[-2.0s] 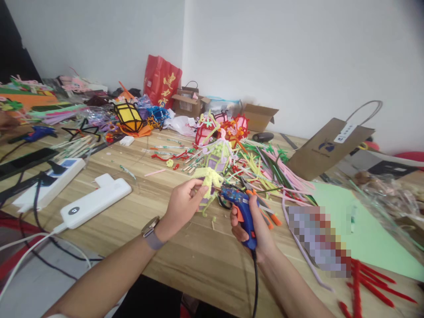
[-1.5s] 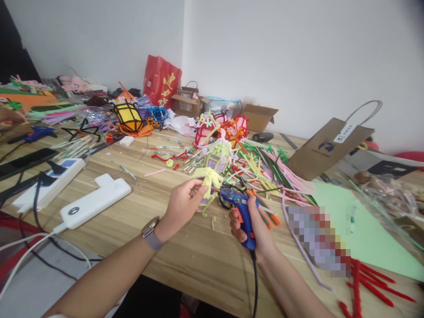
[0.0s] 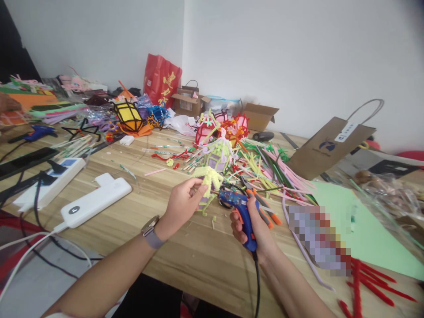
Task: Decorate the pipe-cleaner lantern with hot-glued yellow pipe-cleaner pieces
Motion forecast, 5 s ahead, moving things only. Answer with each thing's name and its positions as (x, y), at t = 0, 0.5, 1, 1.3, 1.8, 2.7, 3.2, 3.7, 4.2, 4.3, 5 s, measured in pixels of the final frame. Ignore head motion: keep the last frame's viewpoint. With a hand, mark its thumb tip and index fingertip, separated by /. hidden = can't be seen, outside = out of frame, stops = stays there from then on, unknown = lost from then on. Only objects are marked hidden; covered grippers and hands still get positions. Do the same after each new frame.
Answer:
blue hot glue gun: (242, 211) (243, 212) (243, 213) (244, 212) (242, 219) (236, 224) (257, 251) (266, 263) (260, 256) (259, 254) (258, 252)
right hand: (248, 194)/(234, 219) (247, 193)/(234, 219) (250, 198)/(235, 220) (248, 207)/(237, 223) (231, 225)/(233, 234) (224, 232)/(234, 235) (259, 258)/(246, 250) (275, 289)/(260, 264) (281, 297)/(253, 261) (281, 297)/(253, 261) (248, 208)/(248, 211)

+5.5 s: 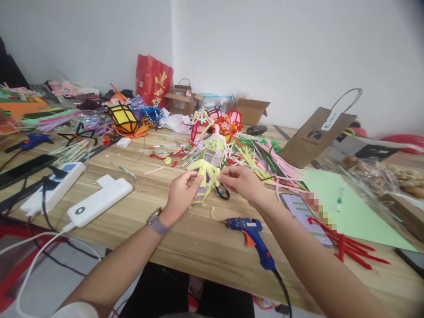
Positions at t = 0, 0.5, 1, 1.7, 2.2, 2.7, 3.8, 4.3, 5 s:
yellow and lilac pipe-cleaner lantern: (205, 181) (202, 181) (202, 180) (202, 181) (201, 181) (200, 181) (195, 184) (195, 184) (198, 185)
short yellow pipe-cleaner piece: (218, 177) (208, 175) (207, 174) (206, 174) (206, 175) hidden hidden hidden hidden
left hand: (202, 176)/(202, 178) (202, 177)/(201, 177) (202, 177)/(202, 177) (202, 177)/(202, 178) (202, 176)/(202, 177) (197, 172)/(198, 174) (199, 170)/(192, 180) (199, 171)/(191, 182) (201, 172)/(195, 181)
right hand: (218, 176)/(219, 180) (206, 174)/(209, 178) (209, 176)/(209, 181) (208, 177)/(211, 183) (206, 176)/(210, 183) (215, 171)/(213, 173) (203, 174)/(205, 172) (203, 176)/(205, 172) (204, 174)/(202, 163)

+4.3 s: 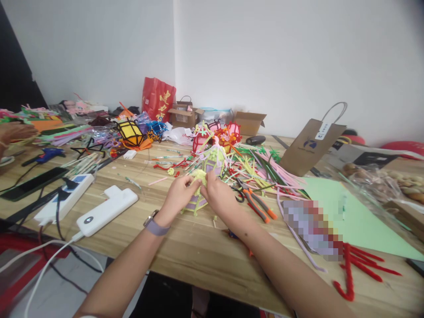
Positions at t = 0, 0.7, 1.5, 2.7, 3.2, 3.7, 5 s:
yellow and lilac pipe-cleaner lantern: (197, 193) (200, 194) (201, 193) (203, 194) (206, 194) (203, 192) (200, 190)
left hand: (201, 180)/(194, 191) (203, 181)/(197, 190) (202, 182)/(198, 189) (203, 182)/(197, 190) (192, 175)/(194, 182) (202, 176)/(206, 168) (197, 178)/(198, 168)
right hand: (205, 185)/(207, 181) (206, 183)/(203, 172) (206, 185)/(201, 173) (207, 186)/(210, 178) (219, 181)/(212, 173) (226, 175)/(220, 171) (230, 179)/(231, 175)

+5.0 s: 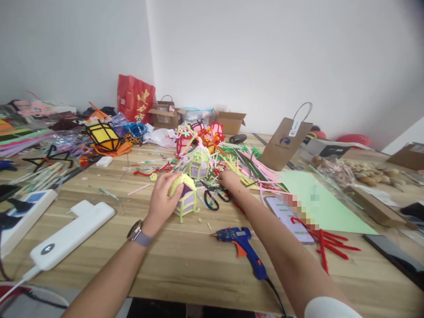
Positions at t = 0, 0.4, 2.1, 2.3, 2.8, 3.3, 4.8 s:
blue hot glue gun: (244, 244) (244, 244) (244, 244) (244, 244) (244, 244) (244, 244) (234, 203)
yellow and lilac pipe-cleaner lantern: (185, 196) (185, 196) (177, 190) stops
thin pale pipe-cleaner strip: hidden hidden (213, 187) (215, 187) (216, 188) (214, 186) (214, 208)
thin pale pipe-cleaner strip: hidden hidden hidden hidden (222, 174) (219, 175) (217, 198)
left hand: (181, 184)/(182, 173) (181, 184)/(182, 173) (205, 195)/(211, 188) (206, 197)/(212, 190) (206, 198)/(214, 190) (204, 196)/(211, 189) (228, 218)/(215, 215)
right hand: (216, 179)/(217, 175) (214, 174)/(214, 170) (244, 180)/(247, 175) (242, 178)/(244, 174) (233, 177)/(229, 177) (225, 184)/(221, 185) (236, 194)/(222, 195)

